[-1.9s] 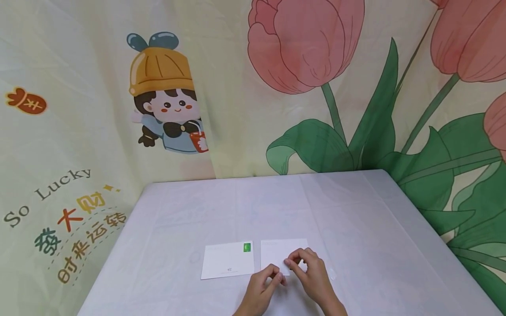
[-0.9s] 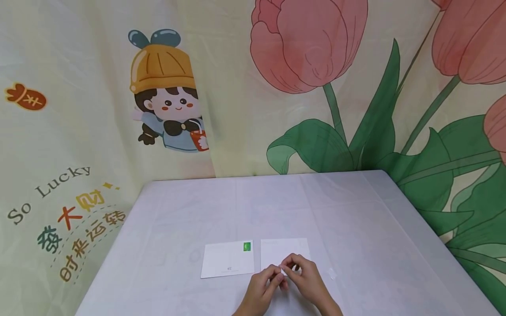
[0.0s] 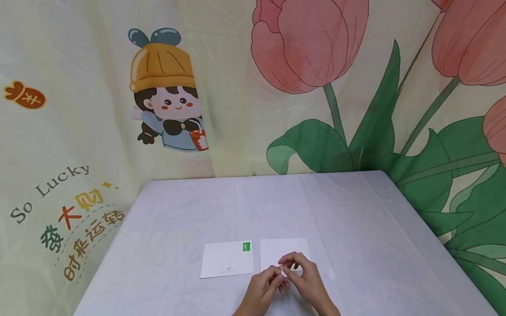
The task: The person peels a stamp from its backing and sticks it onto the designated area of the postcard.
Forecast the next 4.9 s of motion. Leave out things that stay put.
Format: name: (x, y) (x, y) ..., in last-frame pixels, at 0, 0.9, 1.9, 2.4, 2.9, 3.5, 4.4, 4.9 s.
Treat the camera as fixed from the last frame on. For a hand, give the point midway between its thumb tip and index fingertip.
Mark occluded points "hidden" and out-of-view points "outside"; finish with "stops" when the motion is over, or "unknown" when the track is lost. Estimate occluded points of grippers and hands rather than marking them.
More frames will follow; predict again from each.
small white backing paper: (283, 273) (281, 271) (285, 269) (301, 260) (331, 254) (344, 268) stops
right hand: (267, 261) (269, 267) (274, 259) (288, 251) (321, 246) (333, 262) (338, 267) (338, 267)

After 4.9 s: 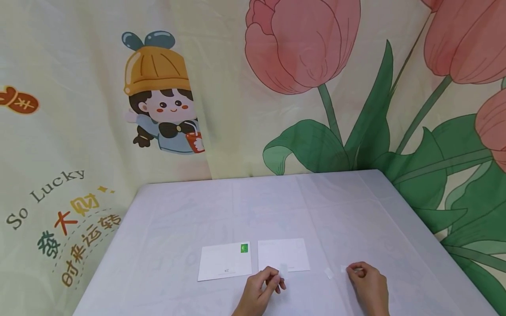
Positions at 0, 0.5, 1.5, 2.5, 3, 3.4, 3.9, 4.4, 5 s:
green postage stamp: (284, 270) (284, 271) (285, 274) (280, 277) (280, 276) (283, 269) (298, 246) (301, 239) (300, 244)
left hand: (267, 276) (268, 276) (269, 276) (262, 267) (262, 266) (265, 262) (280, 239) (284, 232) (283, 237)
right hand: (336, 267) (320, 256) (276, 268) (271, 276) (271, 275) (275, 268) (289, 247) (293, 240) (293, 245)

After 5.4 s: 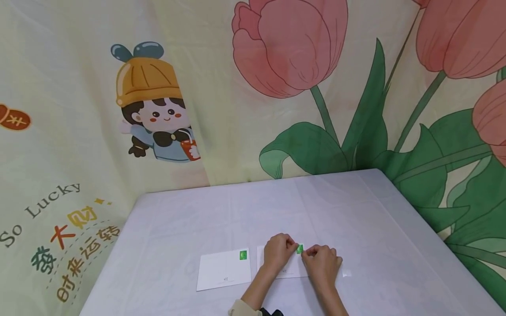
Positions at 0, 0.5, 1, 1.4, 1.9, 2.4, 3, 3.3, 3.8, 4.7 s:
left hand: (281, 242) (281, 243) (280, 243) (280, 242) (278, 241) (276, 247) (276, 248) (277, 248) (277, 247) (262, 246)

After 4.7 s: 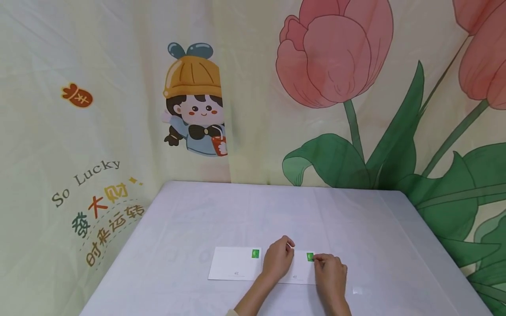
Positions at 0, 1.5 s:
right hand: (301, 256) (287, 261)

